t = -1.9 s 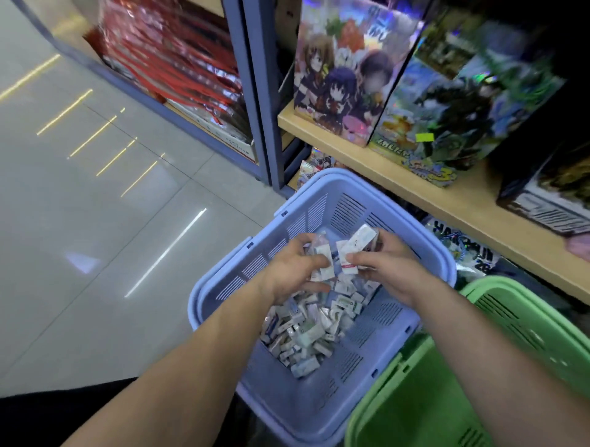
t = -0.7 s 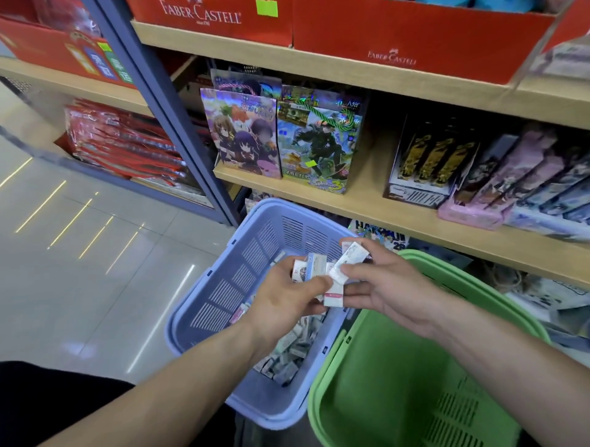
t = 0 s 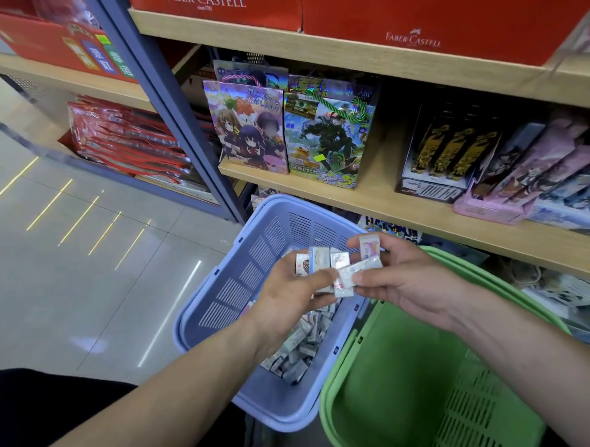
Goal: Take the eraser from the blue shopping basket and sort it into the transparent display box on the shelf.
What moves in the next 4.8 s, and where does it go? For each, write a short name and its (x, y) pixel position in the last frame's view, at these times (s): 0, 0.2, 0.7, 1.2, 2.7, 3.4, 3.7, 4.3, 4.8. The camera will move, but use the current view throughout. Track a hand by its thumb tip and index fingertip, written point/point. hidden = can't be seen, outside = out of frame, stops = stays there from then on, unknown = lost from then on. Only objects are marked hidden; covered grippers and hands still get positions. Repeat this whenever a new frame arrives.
white eraser with pink label: (360, 271) (358, 274) (357, 269) (349, 273) (471, 212) outside outside outside outside
white eraser with pale blue sleeve: hidden hidden hidden hidden (408, 186) outside outside outside outside
white eraser with lilac-pink wrapper: (370, 246) (372, 250) (374, 248) (369, 260) (372, 173) outside outside outside outside
white eraser with cartoon picture: (302, 265) (302, 265) (302, 260) (294, 262) (364, 192) outside outside outside outside
left hand: (336, 272)/(330, 259) (335, 275)/(333, 260) (335, 272)/(331, 254) (336, 257)/(331, 251) (437, 195)/(380, 179) outside outside outside outside
right hand: (353, 284)/(345, 250) (351, 287)/(346, 254) (349, 278)/(348, 250) (333, 274)/(341, 265) (480, 197)/(496, 180) outside outside outside outside

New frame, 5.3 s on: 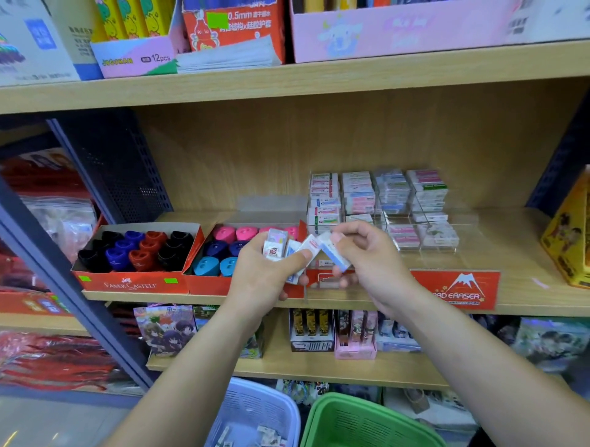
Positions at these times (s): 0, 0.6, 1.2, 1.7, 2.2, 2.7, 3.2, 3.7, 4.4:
white eraser with pale blue sleeve: (334, 251) (352, 257) (368, 210) (360, 218) stops
white eraser with pink label: (311, 246) (315, 242) (320, 218) (321, 219) (342, 217) (347, 229) (341, 237) (323, 245) (328, 248)
white eraser with dark blue label: hidden (301, 247) (310, 219) (309, 220) (317, 223) (320, 229) (310, 233) (273, 239) (266, 246)
white eraser with lilac-pink wrapper: (277, 237) (285, 230) (297, 207) (295, 208) (298, 210) (301, 215) (293, 219) (257, 226) (251, 234)
white eraser with cartoon picture: (273, 250) (280, 244) (294, 218) (292, 220) (293, 224) (296, 231) (289, 234) (254, 239) (247, 246)
left hand: (308, 248)/(297, 246) (313, 242)/(300, 236) (322, 218)/(314, 214) (321, 218)/(313, 214) (331, 223)/(320, 215) (333, 227)/(324, 221) (321, 234)/(311, 225) (281, 243)/(271, 236) (273, 248)/(265, 243)
right hand: (334, 236)/(331, 234) (362, 271)/(360, 248) (372, 200)/(369, 200) (366, 204)/(359, 209) (347, 211)/(342, 208) (358, 223)/(353, 215) (352, 239)/(346, 227) (324, 237)/(325, 234) (326, 235)/(328, 233)

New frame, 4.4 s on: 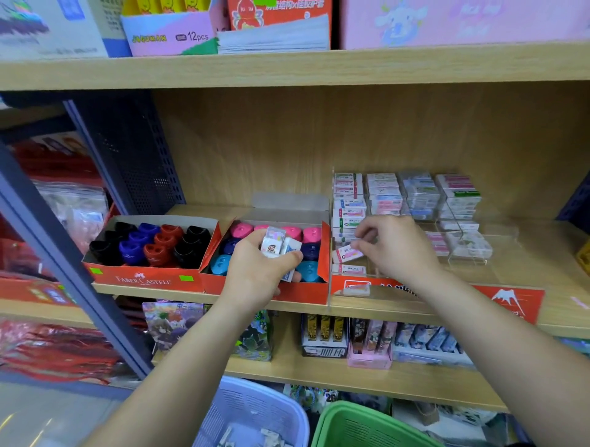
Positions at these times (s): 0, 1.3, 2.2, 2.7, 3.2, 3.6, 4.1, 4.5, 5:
white eraser with dark blue label: (291, 248) (374, 252) (443, 240) (424, 215) (426, 226) stops
white eraser with lilac-pink wrapper: (276, 234) (331, 234) (346, 237) (363, 214) (364, 219) (358, 220) (357, 218) (418, 216) (403, 216)
white eraser with cartoon picture: (271, 247) (324, 249) (331, 244) (347, 218) (348, 223) (342, 225) (340, 224) (399, 218) (385, 220)
left hand: (299, 251)/(290, 245) (360, 258)/(352, 245) (353, 249)/(343, 232) (368, 224)/(355, 208) (371, 228)/(358, 213) (365, 229)/(352, 216) (365, 228)/(351, 213) (422, 229)/(412, 212) (407, 228)/(397, 213)
right hand: (352, 239)/(354, 237) (389, 250)/(386, 246) (456, 242)/(446, 225) (427, 209)/(435, 207) (435, 207)/(432, 207) (433, 204)/(426, 208) (383, 218)/(377, 212) (492, 220)/(476, 211) (452, 237)/(453, 227)

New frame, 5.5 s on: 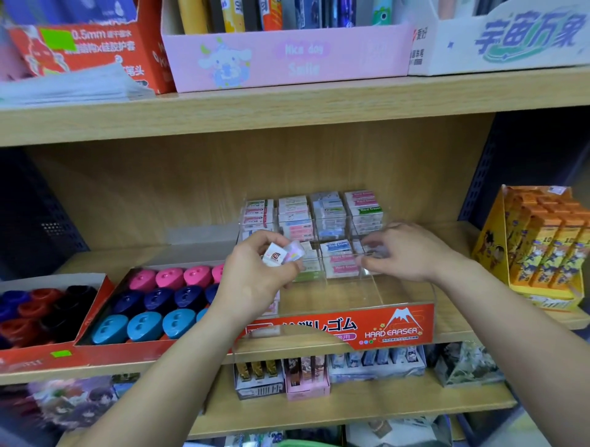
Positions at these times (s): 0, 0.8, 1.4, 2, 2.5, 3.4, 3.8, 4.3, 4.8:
white eraser with lilac-pink wrapper: (293, 251) (291, 281) (253, 303) hidden hidden hidden hidden hidden hidden
white eraser with pale blue sleeve: hidden hidden (159, 308) (189, 307) (217, 285) (297, 287) (326, 249) (297, 233) (308, 219)
white eraser with cartoon picture: (275, 255) (249, 280) (169, 298) (176, 306) (181, 294) (210, 292) (219, 270) (235, 258) (235, 259)
left hand: (299, 261)/(289, 248) (278, 281)/(264, 264) (175, 320)/(178, 290) (205, 317)/(199, 293) (203, 302)/(199, 277) (224, 292)/(224, 279) (220, 275)/(226, 257) (238, 263)/(238, 246) (241, 262)/(241, 247)
right hand: (354, 259)/(361, 243) (294, 280)/(292, 271) (258, 294)/(254, 293) (204, 295)/(201, 292) (230, 280)/(230, 279) (289, 286)/(279, 280) (338, 251)/(328, 236) (304, 227)/(305, 222) (312, 206)/(299, 206)

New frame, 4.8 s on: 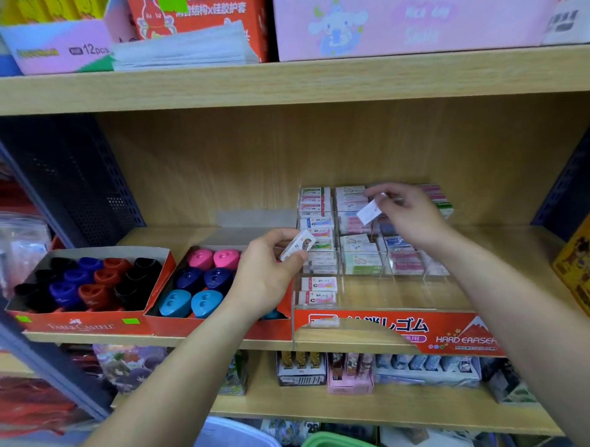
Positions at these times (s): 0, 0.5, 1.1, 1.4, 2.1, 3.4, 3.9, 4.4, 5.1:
white eraser with pale blue sleeve: (372, 210) (359, 229) (359, 241) (357, 243) (355, 241) hidden hidden hidden hidden
white eraser with cartoon picture: (299, 245) (297, 246) (296, 246) (296, 246) (298, 242) (442, 226) (442, 245) hidden hidden
left hand: (305, 249)/(306, 234) (303, 250)/(304, 234) (301, 252)/(302, 235) (301, 253)/(301, 237) (304, 249)/(291, 236) (370, 254)/(367, 234) (366, 257)/(367, 247) (351, 266)/(355, 246) outside
right hand: (377, 196)/(363, 195) (348, 220)/(347, 216) (352, 230)/(351, 227) (350, 243)/(352, 236) (347, 226)/(344, 228) (444, 217)/(448, 218) (438, 239)/(438, 241) (395, 252)/(397, 244) outside

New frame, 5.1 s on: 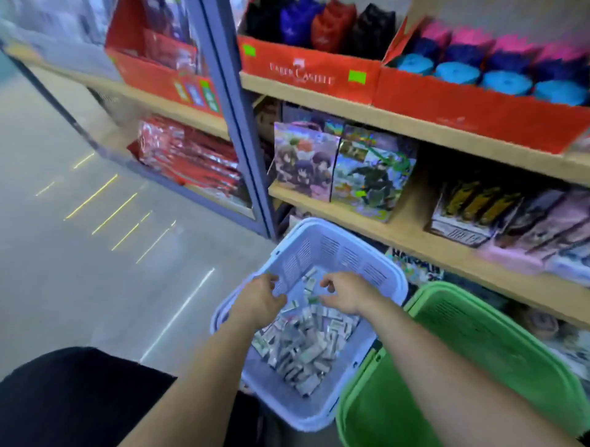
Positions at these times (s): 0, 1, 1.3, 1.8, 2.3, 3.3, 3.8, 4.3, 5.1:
handful of wrapped white erasers: hidden hidden hidden (298, 321) (303, 319) (299, 285) (307, 277) (319, 280) (319, 281)
small bunch of green and white erasers: hidden (307, 310) (311, 307) (312, 306) (315, 305) (322, 281) (344, 286) (355, 288) (353, 293)
left hand: (283, 297)/(274, 282) (302, 343)/(289, 317) (301, 332)/(284, 309) (302, 333)/(296, 316) (301, 322)/(300, 319) (306, 291)/(301, 280) (322, 283)/(316, 267) (328, 286)/(328, 267) (335, 272)/(327, 266)
right hand: (318, 301)/(323, 288) (303, 330)/(308, 303) (304, 321)/(310, 303) (307, 325)/(311, 298) (312, 326)/(314, 299) (315, 282)/(313, 272) (339, 279)/(333, 269) (346, 285)/(347, 277) (337, 293)/(339, 290)

